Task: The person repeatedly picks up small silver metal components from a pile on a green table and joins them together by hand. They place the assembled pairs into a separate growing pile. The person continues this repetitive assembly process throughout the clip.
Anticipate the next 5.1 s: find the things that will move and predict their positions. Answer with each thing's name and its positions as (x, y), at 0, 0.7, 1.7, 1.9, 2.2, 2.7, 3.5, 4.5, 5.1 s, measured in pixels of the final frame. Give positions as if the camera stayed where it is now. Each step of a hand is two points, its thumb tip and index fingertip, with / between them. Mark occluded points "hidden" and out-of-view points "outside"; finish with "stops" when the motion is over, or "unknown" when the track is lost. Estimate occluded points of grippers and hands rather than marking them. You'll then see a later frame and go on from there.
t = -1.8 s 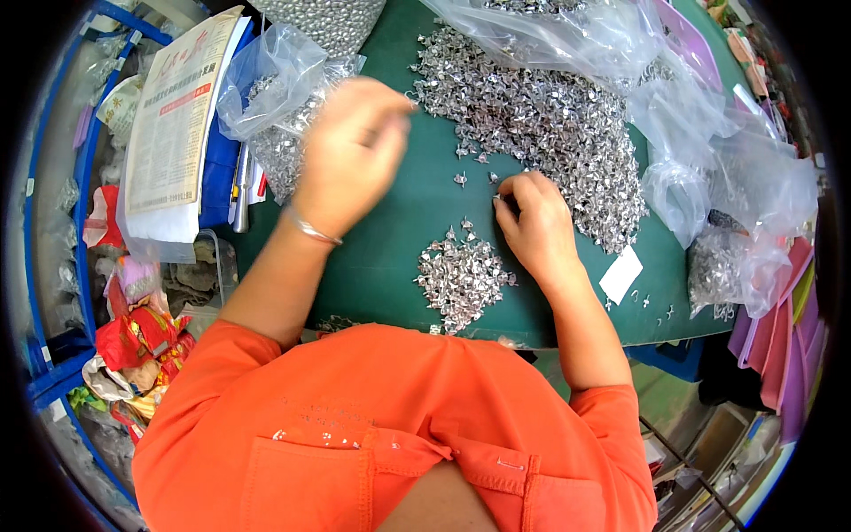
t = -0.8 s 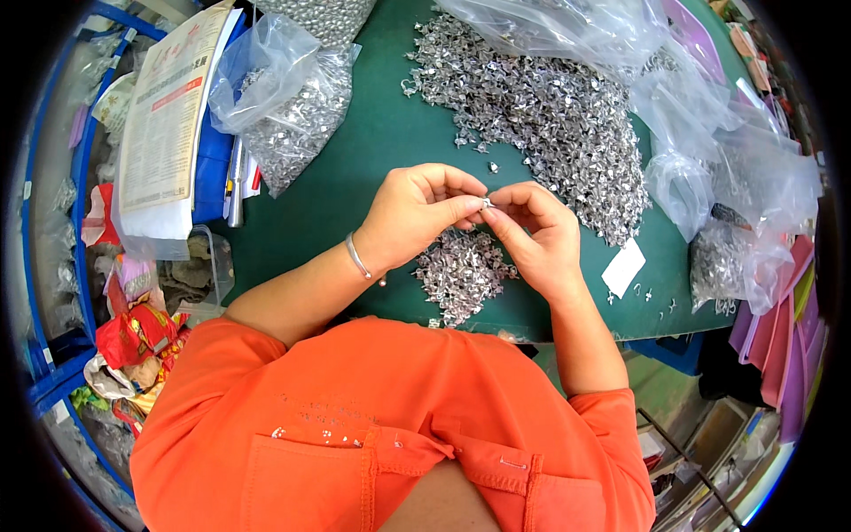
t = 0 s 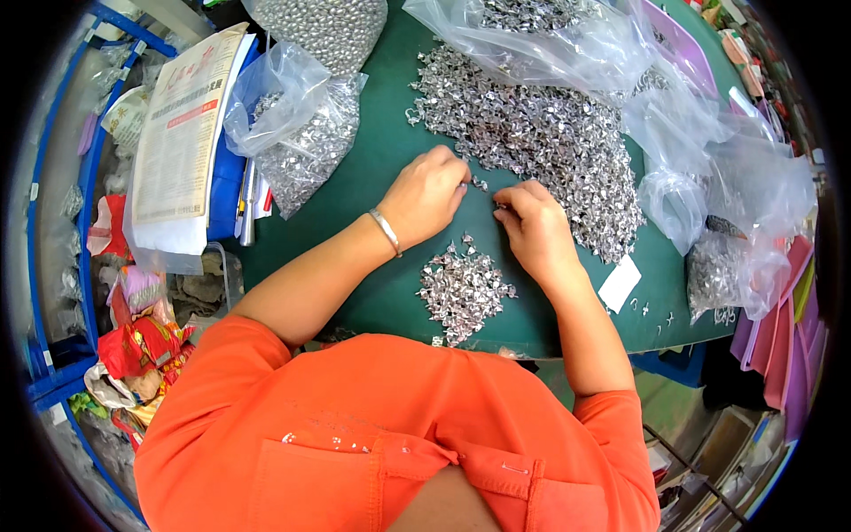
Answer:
small silver metal component: (500, 205) (508, 227) hidden hidden hidden hidden hidden hidden hidden
small silver metal component: (480, 184) (480, 184) (478, 183) (477, 185) (496, 234) (513, 294) (493, 280) (486, 299) hidden
small silver metal component: hidden hidden hidden hidden hidden (503, 193) (503, 193) (503, 193) (503, 211)
left hand: (460, 182)/(466, 172) (455, 194)/(457, 184) (257, 91)/(256, 85) (294, 90)/(296, 77) (476, 177)/(481, 165) (474, 207)/(480, 196) (483, 252)/(485, 238) (420, 200)/(425, 191) (460, 206)/(471, 202)
right hand: (508, 214)/(499, 197) (514, 231)/(516, 214) (496, 188)/(494, 179) (488, 191)/(489, 180) (497, 232)/(512, 190) (512, 267)/(535, 238) (499, 263)/(500, 253) (500, 287)/(499, 282) (503, 205)/(498, 190)

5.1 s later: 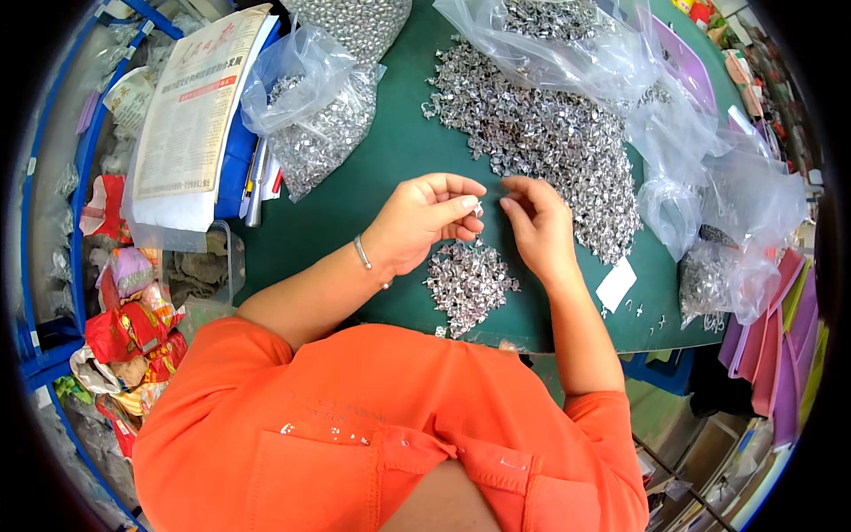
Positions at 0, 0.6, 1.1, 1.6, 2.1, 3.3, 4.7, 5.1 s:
small silver metal component: (477, 209) (493, 220) hidden hidden hidden hidden hidden hidden
small silver metal component: (512, 205) (511, 223) (515, 229) hidden hidden hidden hidden hidden
left hand: (469, 198)/(479, 195) (482, 208)/(490, 199) (281, 65)/(285, 58) (467, 146)/(476, 134) (462, 177)/(468, 168) (462, 216)/(464, 199) (480, 200)/(482, 191) (476, 199)/(480, 190)
right hand: (508, 200)/(504, 187) (524, 231)/(522, 215) (517, 240)/(526, 220) (505, 205)/(494, 188) (511, 196)/(509, 185) (502, 223)/(506, 212) (497, 197)/(500, 189) (513, 218)/(524, 190)

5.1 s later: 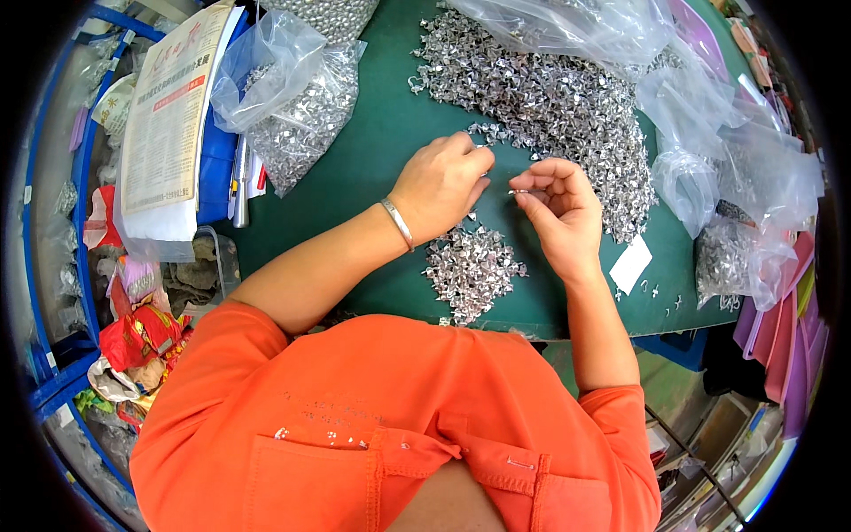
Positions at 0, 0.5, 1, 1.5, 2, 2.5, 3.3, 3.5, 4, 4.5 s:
small silver metal component: (516, 192) (499, 227) hidden hidden hidden hidden hidden hidden hidden hidden
small silver metal component: hidden hidden hidden hidden hidden hidden (498, 187) (487, 217) hidden hidden
left hand: (477, 179)/(482, 168) (450, 174)/(456, 165) (466, 184)/(466, 173) (477, 198)/(488, 181) (472, 199)/(485, 181) (463, 222)/(467, 212) (464, 166)/(465, 153) (460, 172)/(462, 160) (453, 171)/(456, 161) (461, 164)/(464, 156)
right hand: (518, 198)/(529, 167) (512, 221)/(512, 209) (500, 181)/(496, 169) (514, 202)/(511, 190) (518, 214)/(518, 207) (511, 205)/(504, 199) (509, 190)/(500, 179) (503, 216)/(497, 210) (492, 167)/(495, 156) (530, 183)/(529, 172)

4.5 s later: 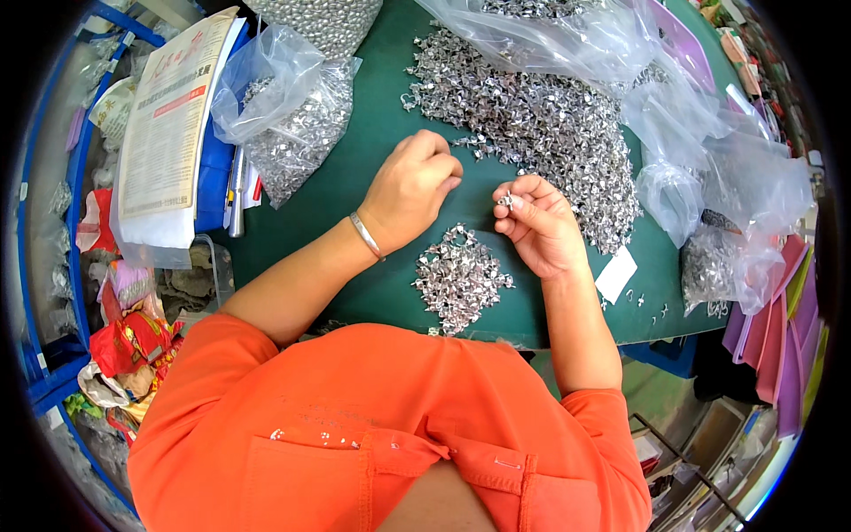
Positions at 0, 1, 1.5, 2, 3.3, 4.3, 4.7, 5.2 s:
small silver metal component: (508, 201) (484, 197) (503, 238) (470, 237) hidden hidden hidden hidden
small silver metal component: hidden hidden (430, 177) (431, 177) (460, 193) (472, 223) hidden hidden
small silver metal component: hidden hidden hidden hidden (482, 211) (499, 216) (503, 214) (481, 224)
left hand: (449, 179)/(452, 172) (437, 182)/(442, 170) (435, 242)/(447, 239) (425, 182)/(431, 165) (455, 204)/(460, 184) (462, 206)/(467, 218) (472, 225)/(471, 229) (470, 227)/(472, 216)
right hand: (515, 197)/(514, 187) (487, 199)/(477, 189) (504, 235)/(494, 228) (480, 241)/(479, 234) (491, 216)/(487, 204) (516, 217)/(510, 205) (518, 216)/(514, 205) (502, 226)/(501, 216)

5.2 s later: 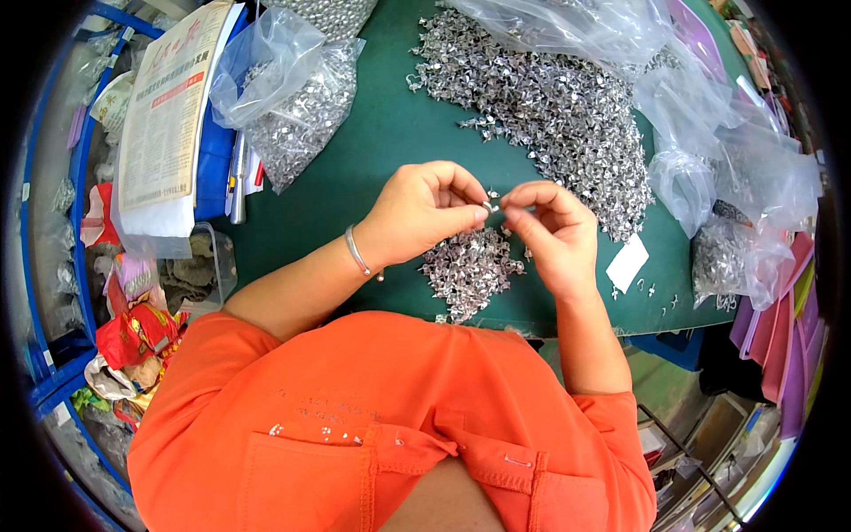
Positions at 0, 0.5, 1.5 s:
left hand: (479, 211)/(481, 199) (468, 195)/(477, 166) (478, 205)/(484, 193)
right hand: (512, 210)/(511, 200) (502, 198)/(495, 183) (488, 217)/(504, 199)

